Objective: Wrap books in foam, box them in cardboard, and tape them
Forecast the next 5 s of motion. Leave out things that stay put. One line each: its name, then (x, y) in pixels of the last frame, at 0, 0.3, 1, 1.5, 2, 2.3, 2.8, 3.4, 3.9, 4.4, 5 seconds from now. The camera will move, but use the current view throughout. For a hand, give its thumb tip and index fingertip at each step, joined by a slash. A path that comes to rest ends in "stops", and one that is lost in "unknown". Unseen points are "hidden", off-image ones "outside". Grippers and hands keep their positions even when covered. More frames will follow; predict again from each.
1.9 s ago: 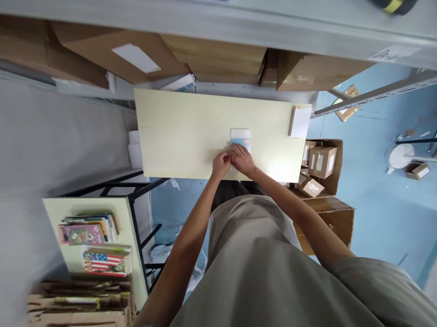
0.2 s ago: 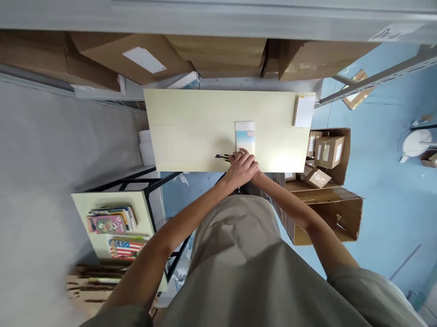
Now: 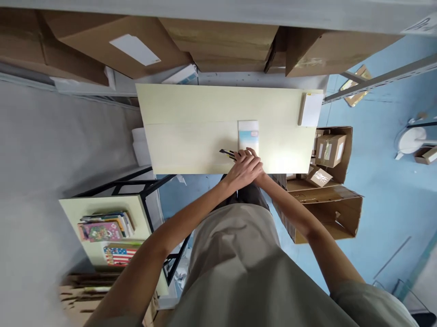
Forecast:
yellow and black utility knife: (230, 154) (246, 138) (239, 133) (239, 132) (239, 135) (238, 138) (238, 144) (240, 164) (262, 161) outside outside
left hand: (257, 168)/(259, 168) (236, 143)/(240, 137) (231, 141)/(235, 129) (230, 140)/(235, 129) (231, 141)/(236, 130) (233, 142)/(236, 130) (230, 142)/(235, 127) (229, 142)/(235, 126) (233, 131)/(238, 129) outside (241, 149)/(242, 146)
right hand: (240, 156)/(240, 155) (247, 144)/(248, 139) (239, 139)/(242, 132) (238, 138)/(242, 131) (239, 140)/(241, 133) (239, 143)/(241, 137) (242, 150)/(241, 145) (244, 171)/(242, 167) (265, 168)/(268, 158) outside (265, 135)/(263, 128)

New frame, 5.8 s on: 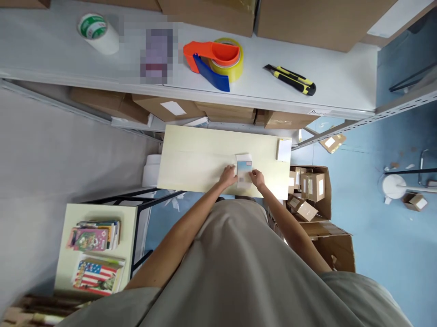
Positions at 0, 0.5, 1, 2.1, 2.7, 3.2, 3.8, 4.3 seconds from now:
small book with pastel blue cover: (244, 171) (237, 169) (151, 145) (153, 133) (170, 146) (166, 144) (170, 155) (167, 149)
thin white foam sheet: (243, 172) (241, 170) (163, 147) (164, 133) (177, 147) (171, 145) (171, 155) (167, 149)
left hand: (235, 176)/(236, 168) (223, 168)/(224, 162) (137, 148)/(152, 148) (163, 154)/(164, 148) (147, 149)/(161, 142) (163, 154)/(168, 150) (159, 152)/(163, 155) (164, 151)/(161, 154)
right hand: (249, 172)/(249, 174) (243, 168)/(244, 171) (156, 151)/(171, 154) (139, 151)/(158, 145) (180, 143)/(187, 147) (165, 149)/(175, 154) (178, 156)/(186, 153) (173, 151)/(178, 150)

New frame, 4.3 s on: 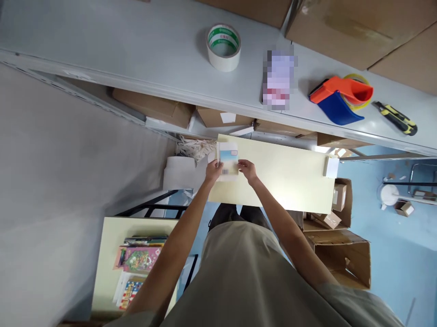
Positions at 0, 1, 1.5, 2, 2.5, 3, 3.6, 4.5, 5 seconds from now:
small cardboard box with white labels: hidden outside outside outside outside outside (239, 241) (280, 182) (281, 186)
left hand: (225, 163)/(222, 166) (208, 226)/(201, 217) (176, 322)/(168, 314) outside outside outside (216, 261)/(208, 251) unknown
right hand: (236, 164)/(238, 162) (227, 202)/(228, 197) (179, 306)/(183, 289) outside outside outside (273, 240)/(271, 225) (297, 190)/(293, 180) (298, 188)/(293, 175)

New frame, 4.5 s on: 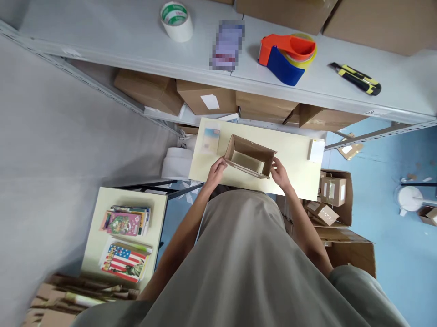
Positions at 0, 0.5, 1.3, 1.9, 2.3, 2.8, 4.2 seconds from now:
right hand: (267, 166)/(267, 158) (266, 162)/(267, 154) (270, 171)/(275, 144) (273, 159)/(270, 156) (271, 158)/(268, 156) (271, 159)/(268, 156) (271, 144)/(269, 136)

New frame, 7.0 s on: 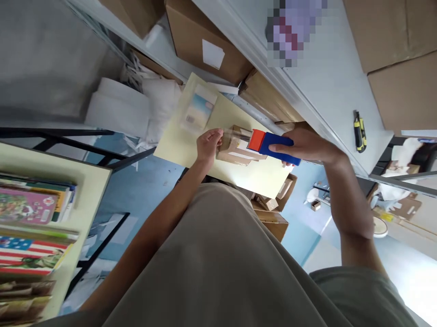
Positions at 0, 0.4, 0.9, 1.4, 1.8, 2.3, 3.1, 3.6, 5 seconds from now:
small cardboard box with white labels: (239, 147) (239, 147) (238, 147) (239, 148) (237, 147) (238, 150) (239, 156) (239, 156) (247, 159)
orange and blue tape dispenser: (273, 146) (263, 135) (257, 134) (253, 136) (255, 142) (258, 145) (260, 160) (267, 162) (280, 171)
left hand: (225, 128)/(222, 133) (226, 127)/(224, 133) (229, 133)/(227, 137) (231, 135)/(230, 138) (240, 152)/(236, 128) (240, 150)/(242, 141) (236, 158)/(241, 148) (234, 156)/(239, 145) (236, 153)/(236, 147)
right hand: (268, 153)/(280, 154) (253, 136)/(268, 136) (242, 133)/(260, 144) (236, 135)/(255, 147) (241, 142)/(261, 153) (247, 146)/(264, 150) (249, 163)/(265, 167) (256, 165)/(267, 170) (273, 170)/(275, 172)

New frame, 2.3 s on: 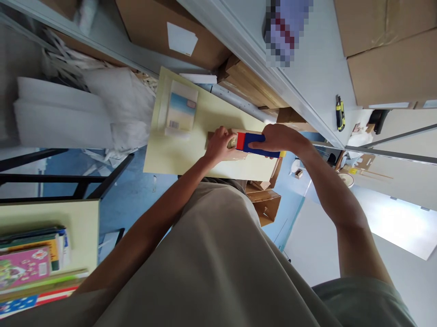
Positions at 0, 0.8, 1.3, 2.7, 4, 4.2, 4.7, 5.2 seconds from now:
small cardboard box with white labels: (231, 146) (233, 152) (233, 152) (242, 153) (248, 153) (244, 152) (259, 147) (244, 151)
orange and blue tape dispenser: (258, 144) (260, 157) (265, 157) (273, 158) (330, 88) stops
left hand: (234, 147)/(235, 138) (232, 155)/(235, 144) (229, 154)/(232, 142) (231, 151)/(229, 144) (243, 148)/(233, 147) (237, 150)/(230, 153) (243, 149)/(237, 144) (232, 144)/(225, 146)
right hand: (248, 147)/(263, 147) (251, 162)/(264, 161) (257, 162)/(265, 162) (267, 159)/(268, 159) (263, 154)/(260, 146) (258, 152)/(253, 146) (274, 161)/(269, 152) (260, 158)/(254, 155)

